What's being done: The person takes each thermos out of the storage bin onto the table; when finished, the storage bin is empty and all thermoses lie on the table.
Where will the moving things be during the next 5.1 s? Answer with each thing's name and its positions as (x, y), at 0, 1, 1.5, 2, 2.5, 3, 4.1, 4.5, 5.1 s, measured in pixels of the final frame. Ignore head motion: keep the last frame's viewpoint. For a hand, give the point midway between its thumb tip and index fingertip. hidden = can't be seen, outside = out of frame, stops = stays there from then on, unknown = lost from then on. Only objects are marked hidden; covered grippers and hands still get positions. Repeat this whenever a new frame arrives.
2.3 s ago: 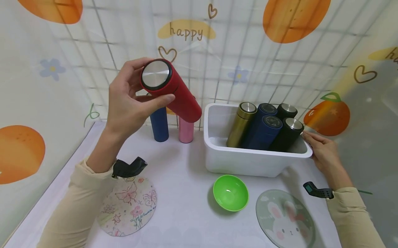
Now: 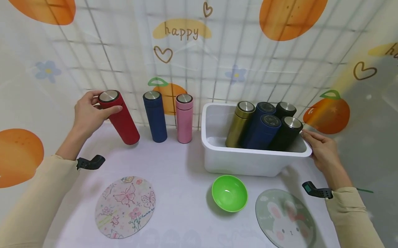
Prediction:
red thermos: (121, 119) (129, 115) (129, 116) (132, 121) stops
left hand: (110, 99) (121, 96) (122, 97) (117, 96) (120, 87) (148, 91) (206, 87) (219, 82) (233, 87)

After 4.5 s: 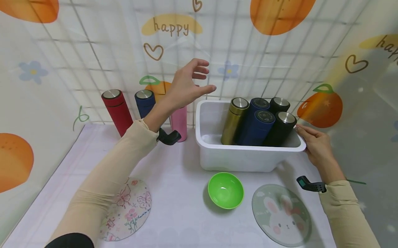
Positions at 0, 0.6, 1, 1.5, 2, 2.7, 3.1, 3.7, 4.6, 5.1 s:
gold thermos: (234, 121) (234, 121) (234, 121) (234, 121) (234, 122) (236, 122) (237, 116) (234, 107) (209, 100) (178, 108)
left hand: (211, 77) (226, 82) (234, 89) (242, 100) (241, 106) (243, 108) (244, 101) (238, 92) (210, 83) (177, 92)

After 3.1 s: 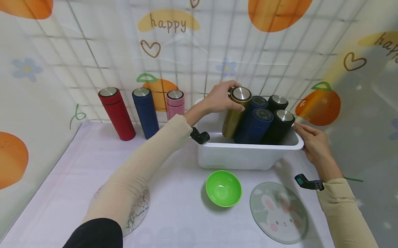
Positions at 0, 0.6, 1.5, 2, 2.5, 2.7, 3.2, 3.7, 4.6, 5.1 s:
gold thermos: (235, 114) (232, 106) (204, 99) (167, 108) (144, 121) (136, 127) (110, 138) (79, 138) (72, 125) (75, 115)
left hand: (242, 99) (236, 90) (207, 80) (174, 90) (148, 100) (140, 107) (108, 118) (73, 119) (64, 104) (69, 93)

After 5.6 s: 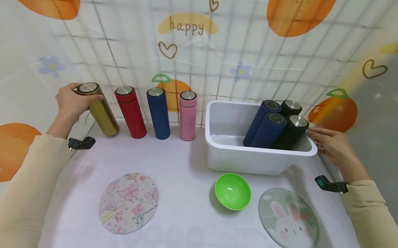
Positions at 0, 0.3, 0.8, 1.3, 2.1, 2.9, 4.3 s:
left hand: (92, 90) (95, 90) (94, 90) (90, 90) (93, 68) (143, 77) (207, 93)

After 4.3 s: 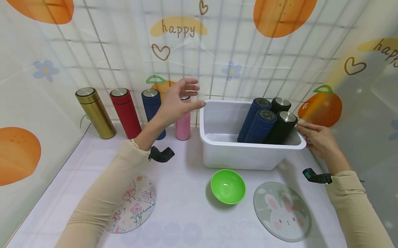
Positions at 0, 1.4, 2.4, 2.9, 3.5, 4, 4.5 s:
left hand: (200, 93) (234, 108) (253, 116) (260, 116) (263, 116) (264, 120) (261, 123)

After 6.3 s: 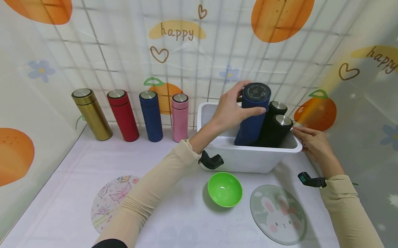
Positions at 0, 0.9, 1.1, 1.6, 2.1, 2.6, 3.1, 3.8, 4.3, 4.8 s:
blue thermos with dark lid: (252, 114) (238, 93) (227, 88) (202, 80) (177, 84) (166, 100) (169, 118) (174, 128) (175, 130) (177, 133)
left hand: (258, 96) (240, 76) (228, 72) (195, 63) (171, 67) (163, 82) (169, 99) (174, 110) (176, 114) (178, 117)

